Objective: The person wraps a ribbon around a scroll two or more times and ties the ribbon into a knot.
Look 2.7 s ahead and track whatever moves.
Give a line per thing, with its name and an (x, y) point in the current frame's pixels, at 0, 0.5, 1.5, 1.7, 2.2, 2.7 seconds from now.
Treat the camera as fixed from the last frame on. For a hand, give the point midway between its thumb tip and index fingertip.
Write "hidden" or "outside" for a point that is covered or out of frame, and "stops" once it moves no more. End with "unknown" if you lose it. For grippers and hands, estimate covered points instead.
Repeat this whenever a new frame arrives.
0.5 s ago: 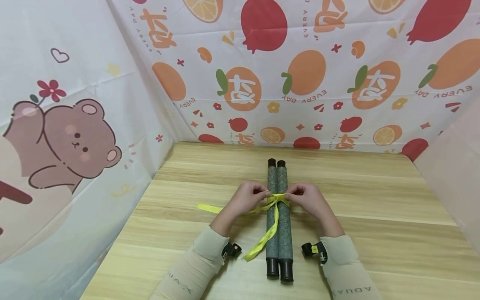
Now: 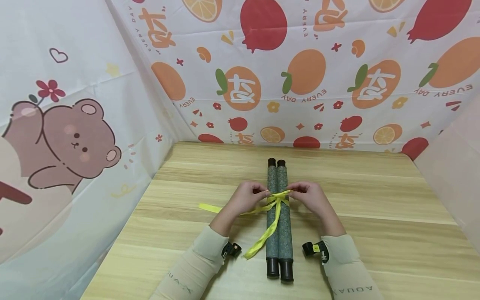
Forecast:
left hand: (257, 195) (256, 194) (249, 193) stops
right hand: (275, 192) (277, 192) (288, 199) (289, 200) (293, 201) unknown

